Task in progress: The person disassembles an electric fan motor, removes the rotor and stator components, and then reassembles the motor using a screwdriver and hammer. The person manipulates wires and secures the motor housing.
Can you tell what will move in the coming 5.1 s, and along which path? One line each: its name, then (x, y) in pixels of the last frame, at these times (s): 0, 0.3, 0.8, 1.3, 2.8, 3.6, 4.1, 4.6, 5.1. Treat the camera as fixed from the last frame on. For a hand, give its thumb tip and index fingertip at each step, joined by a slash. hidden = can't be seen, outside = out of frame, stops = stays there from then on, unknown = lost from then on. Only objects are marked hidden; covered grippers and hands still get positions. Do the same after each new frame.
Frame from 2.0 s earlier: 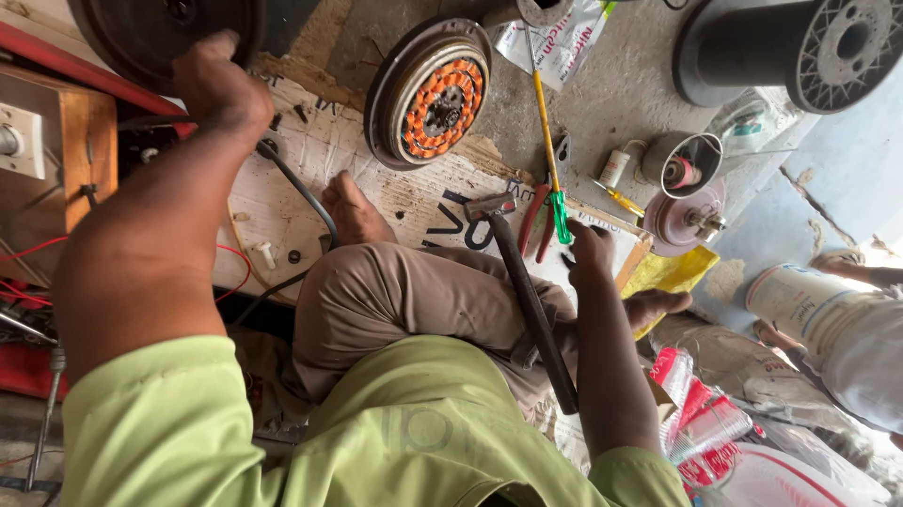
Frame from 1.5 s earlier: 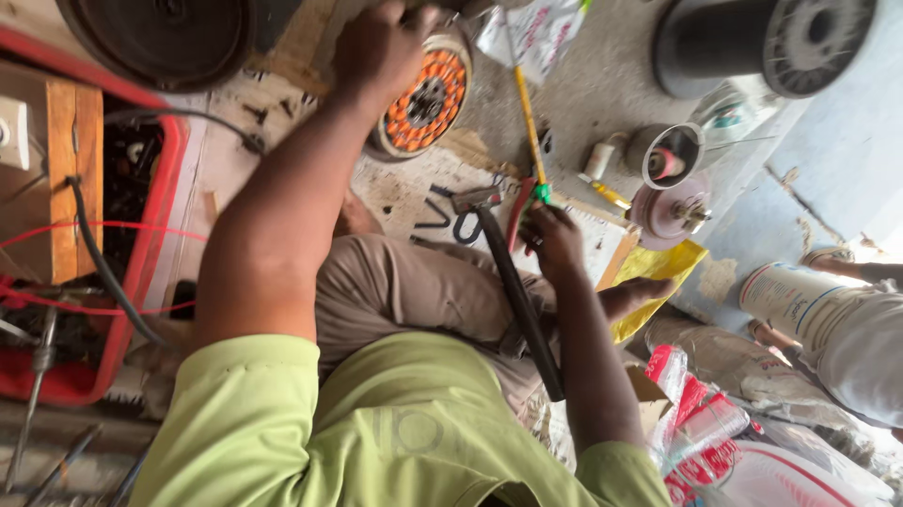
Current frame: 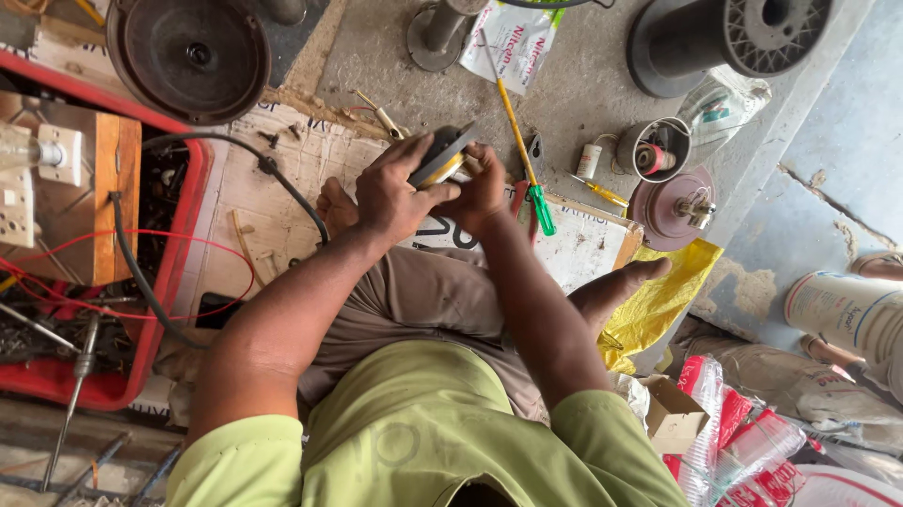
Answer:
dark motor housing with rotor ring: (443, 154) (423, 163) (415, 151) (401, 153) (387, 162) stops
hammer with long dark handle: hidden hidden hidden hidden (506, 266) (496, 260) (522, 243) (489, 254) (509, 246)
left hand: (456, 189)/(430, 132) (444, 183)/(427, 159) (428, 185)/(388, 89) (422, 174)/(383, 109) (408, 132)/(354, 71) (394, 134)/(349, 78) (401, 127)/(354, 69) (395, 129)/(351, 75) (391, 125)/(342, 72)
right hand: (466, 122)/(434, 125) (457, 184)/(428, 132) (427, 114)/(457, 103) (429, 119)/(442, 108) (506, 205)/(499, 192) (491, 190)/(490, 175) (531, 173)/(511, 181) (496, 177)/(484, 185) (504, 176)/(489, 188)

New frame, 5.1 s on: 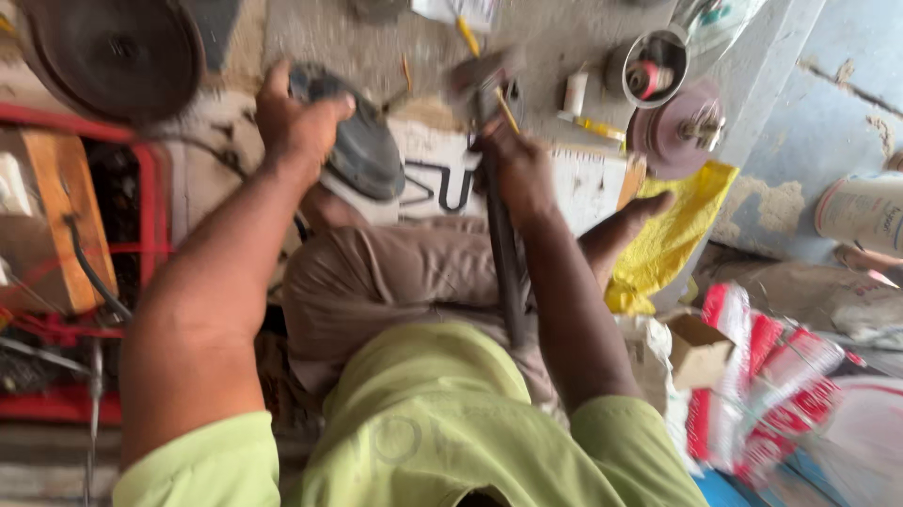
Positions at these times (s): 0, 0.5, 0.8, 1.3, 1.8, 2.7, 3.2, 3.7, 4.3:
dark motor housing with rotor ring: (353, 135) (356, 133) (358, 130) (362, 133) (399, 122) (409, 84) (408, 80) (434, 98) (426, 100)
copper-wound stator with shaft: hidden hidden hidden hidden (376, 154) (379, 135) (375, 122) (308, 141) (362, 164)
hammer with long dark handle: (499, 201) (484, 191) (500, 178) (475, 223) (503, 238) (503, 260) stops
left hand: (353, 92)/(289, 41) (354, 89)/(290, 37) (356, 90)/(296, 42) (363, 92)/(299, 40) (382, 58)/(338, 30) (379, 26)/(323, 24) (351, 42)/(377, 73) (268, 71)/(284, 103) (331, 137)/(352, 124)
right hand: (483, 126)/(471, 142) (515, 113)/(487, 132) (525, 106)/(503, 112) (450, 148)/(443, 137) (472, 170)/(470, 160) (416, 122)/(435, 54) (417, 115)/(435, 52) (441, 106)/(475, 55) (428, 93)/(454, 95)

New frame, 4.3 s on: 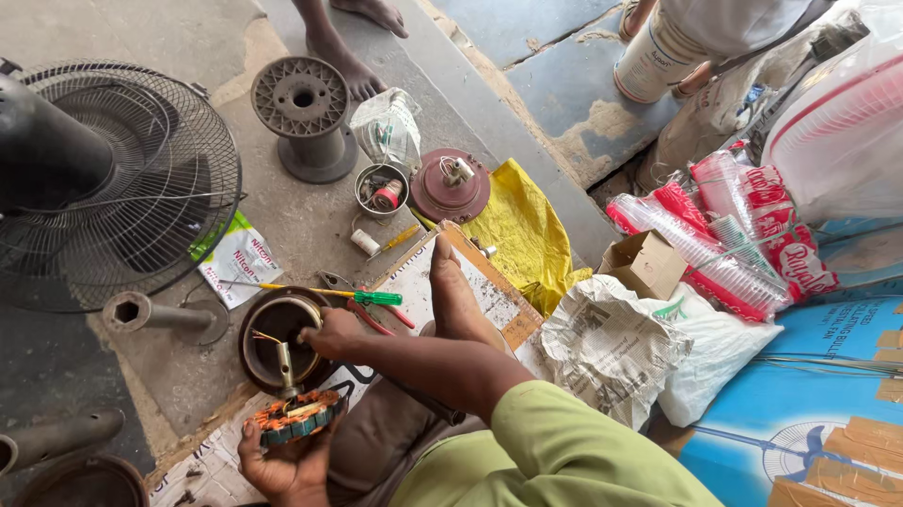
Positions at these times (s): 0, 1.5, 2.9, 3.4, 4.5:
copper-wound stator with shaft: (296, 417) (308, 416) (327, 399) stops
left hand: (252, 427)/(270, 401) (251, 419)/(279, 379) (261, 409)/(302, 358) (263, 400)/(315, 359) (255, 404)/(304, 368)
right hand: (287, 334)/(312, 313) (317, 397)/(310, 382) (362, 366)/(347, 372) (353, 371)/(345, 366) (363, 362)/(358, 364)

